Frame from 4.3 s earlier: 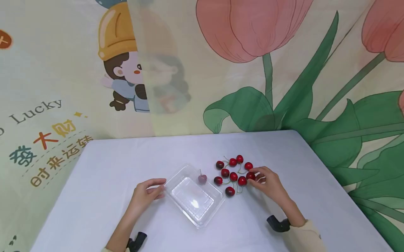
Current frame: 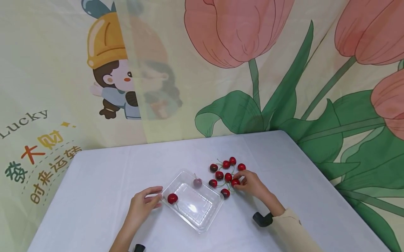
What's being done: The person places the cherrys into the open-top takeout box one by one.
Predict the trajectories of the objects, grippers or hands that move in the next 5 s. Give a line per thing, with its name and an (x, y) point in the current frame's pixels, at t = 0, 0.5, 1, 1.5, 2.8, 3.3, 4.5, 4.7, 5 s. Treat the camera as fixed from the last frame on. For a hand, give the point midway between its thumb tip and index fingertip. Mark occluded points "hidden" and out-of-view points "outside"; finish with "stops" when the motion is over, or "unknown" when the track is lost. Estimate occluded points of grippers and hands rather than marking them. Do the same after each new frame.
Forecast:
pair of red cherries: (232, 180) (231, 181) (229, 178) (225, 174) (196, 179) (185, 200) (184, 209) stops
right hand: (233, 184) (232, 184) (231, 179) (229, 174) (202, 179) (188, 199) (186, 214) stops

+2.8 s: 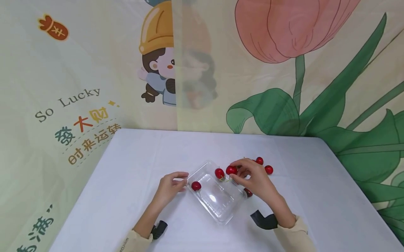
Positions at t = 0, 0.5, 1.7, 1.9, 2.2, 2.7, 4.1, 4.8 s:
pair of red cherries: (225, 172) (211, 191) (208, 200) stops
right hand: (230, 173) (214, 190) (209, 204) (209, 206) (209, 207) (219, 198) (245, 196) (245, 198)

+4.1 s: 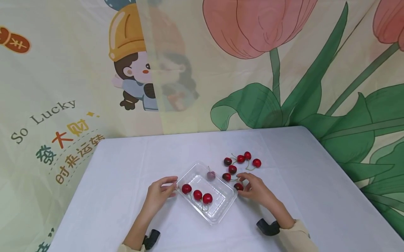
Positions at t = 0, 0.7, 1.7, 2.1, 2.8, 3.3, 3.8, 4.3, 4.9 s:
pair of dark red cherries: (232, 182) (233, 182) (237, 175) (231, 175) (213, 187) (208, 190) (206, 192) stops
right hand: (236, 187) (236, 188) (240, 178) (234, 180) (214, 191) (212, 196) (210, 200) (209, 202) (213, 192)

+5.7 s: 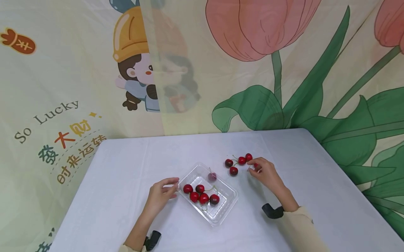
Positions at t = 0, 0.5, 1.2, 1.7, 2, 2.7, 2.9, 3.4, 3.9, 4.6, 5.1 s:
pair of red cherries: (253, 161) (253, 161) (254, 161) (256, 161) (255, 163) (246, 164) (241, 167) (225, 173) (212, 186) (209, 188) (209, 188)
right hand: (248, 168) (256, 164) (257, 164) (259, 160) (260, 160) (251, 162) (246, 165) (230, 173) (213, 185) (208, 192) (208, 193)

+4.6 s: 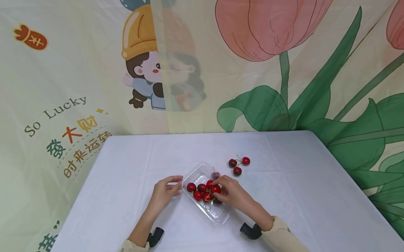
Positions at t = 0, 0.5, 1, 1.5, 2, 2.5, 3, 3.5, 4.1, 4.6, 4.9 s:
single red cherry: (246, 161) (246, 161) (246, 161) (246, 161) (246, 161) (247, 162) (246, 160) (230, 170) (213, 189) stops
right hand: (211, 192) (211, 192) (217, 185) (242, 162) (244, 162) (245, 162) (243, 162) (227, 175) (209, 193) (208, 194) (214, 186)

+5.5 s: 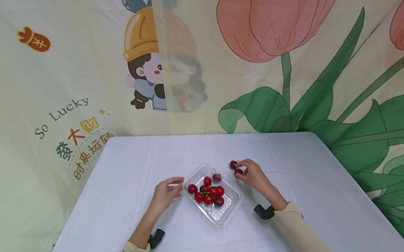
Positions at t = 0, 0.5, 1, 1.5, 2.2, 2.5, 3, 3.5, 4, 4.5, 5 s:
pair of dark red cherries: (236, 169) (236, 169) (239, 170) (239, 172) (226, 197) (216, 205) (211, 207) (210, 208) (214, 211) stops
right hand: (235, 172) (235, 175) (238, 174) (240, 178) (227, 206) (217, 214) (211, 218) (210, 218) (224, 183) (221, 177) (216, 181)

